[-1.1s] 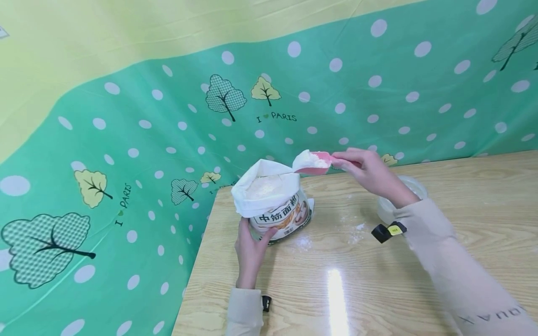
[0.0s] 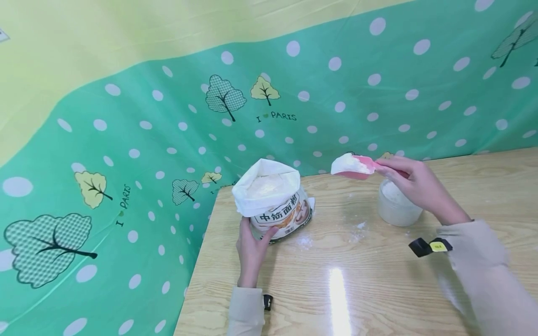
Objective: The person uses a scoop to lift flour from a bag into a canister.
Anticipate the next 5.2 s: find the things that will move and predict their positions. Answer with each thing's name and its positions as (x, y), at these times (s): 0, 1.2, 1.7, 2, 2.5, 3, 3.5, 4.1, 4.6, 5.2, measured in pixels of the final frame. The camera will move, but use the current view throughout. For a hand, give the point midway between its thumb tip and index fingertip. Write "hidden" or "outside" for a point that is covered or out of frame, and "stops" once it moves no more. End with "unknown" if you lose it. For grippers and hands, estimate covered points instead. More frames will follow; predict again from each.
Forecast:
pink plastic scoop: (364, 165) (411, 181) (429, 186) (432, 189) (432, 188) (430, 187) (428, 185) (426, 183) (426, 180) (426, 175)
right hand: (377, 168) (427, 183) (447, 188) (449, 192) (448, 190) (440, 187) (436, 184) (437, 183) (436, 183) (438, 179)

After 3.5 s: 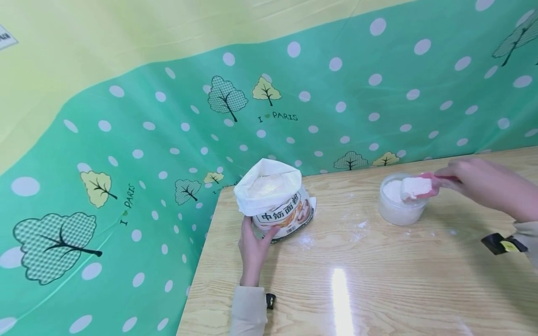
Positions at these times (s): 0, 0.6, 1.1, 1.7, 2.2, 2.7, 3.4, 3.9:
pink plastic scoop: (429, 184) (427, 182) (427, 178) (427, 174) (427, 174) (419, 174) (388, 186) (370, 196)
right hand: (438, 183) (438, 182) (437, 181) (439, 178) (441, 179) (430, 174) (399, 191) (379, 201)

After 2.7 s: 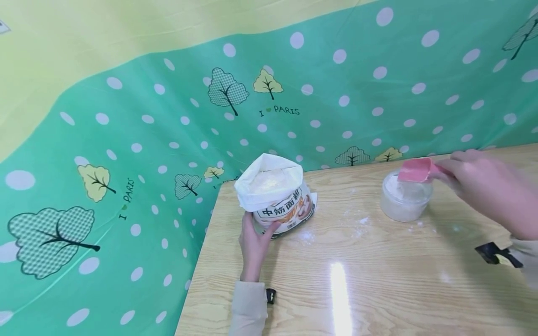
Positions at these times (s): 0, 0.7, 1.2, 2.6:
pink plastic scoop: (423, 170) (391, 182) (372, 192) (353, 214)
right hand: (434, 171) (402, 187) (382, 197) (360, 221)

